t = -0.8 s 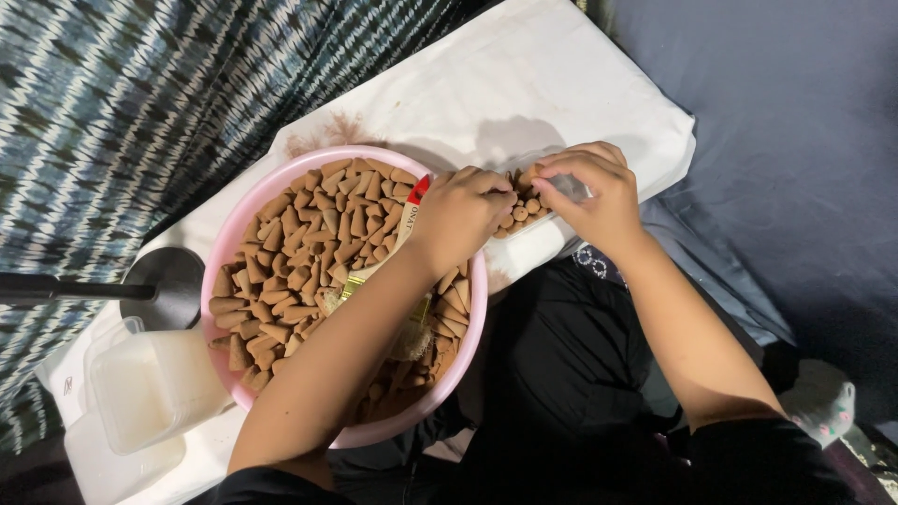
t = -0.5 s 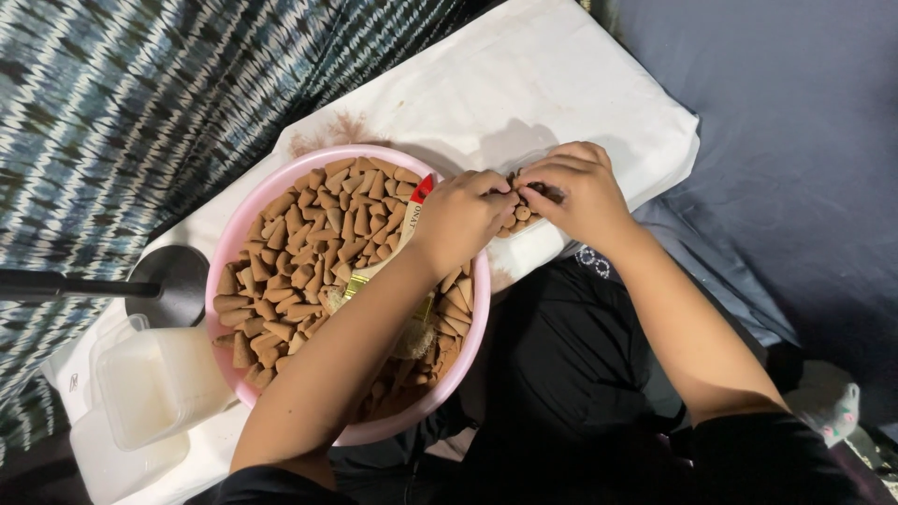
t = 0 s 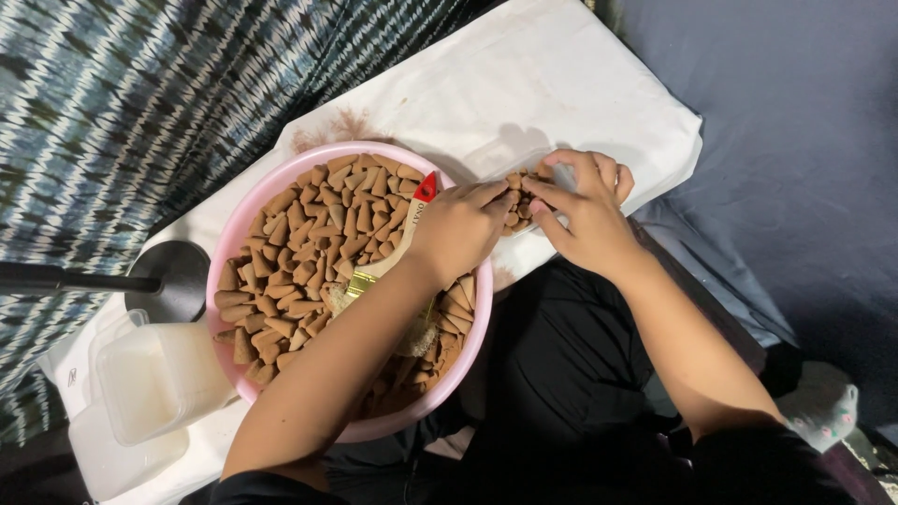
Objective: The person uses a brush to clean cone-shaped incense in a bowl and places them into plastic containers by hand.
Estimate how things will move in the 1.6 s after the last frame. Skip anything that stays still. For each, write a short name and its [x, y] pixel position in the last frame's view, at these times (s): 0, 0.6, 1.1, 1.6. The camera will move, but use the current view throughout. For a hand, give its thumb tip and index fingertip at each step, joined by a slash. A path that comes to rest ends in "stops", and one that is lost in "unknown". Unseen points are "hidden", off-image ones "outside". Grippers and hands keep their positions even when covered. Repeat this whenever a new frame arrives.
left hand: [503, 216]/[510, 200] [520, 244]/[519, 198] [514, 250]/[514, 195] [519, 227]/[519, 175]
right hand: [536, 204]/[526, 183] [547, 208]/[536, 182] [549, 202]/[539, 183] [551, 190]/[538, 176]

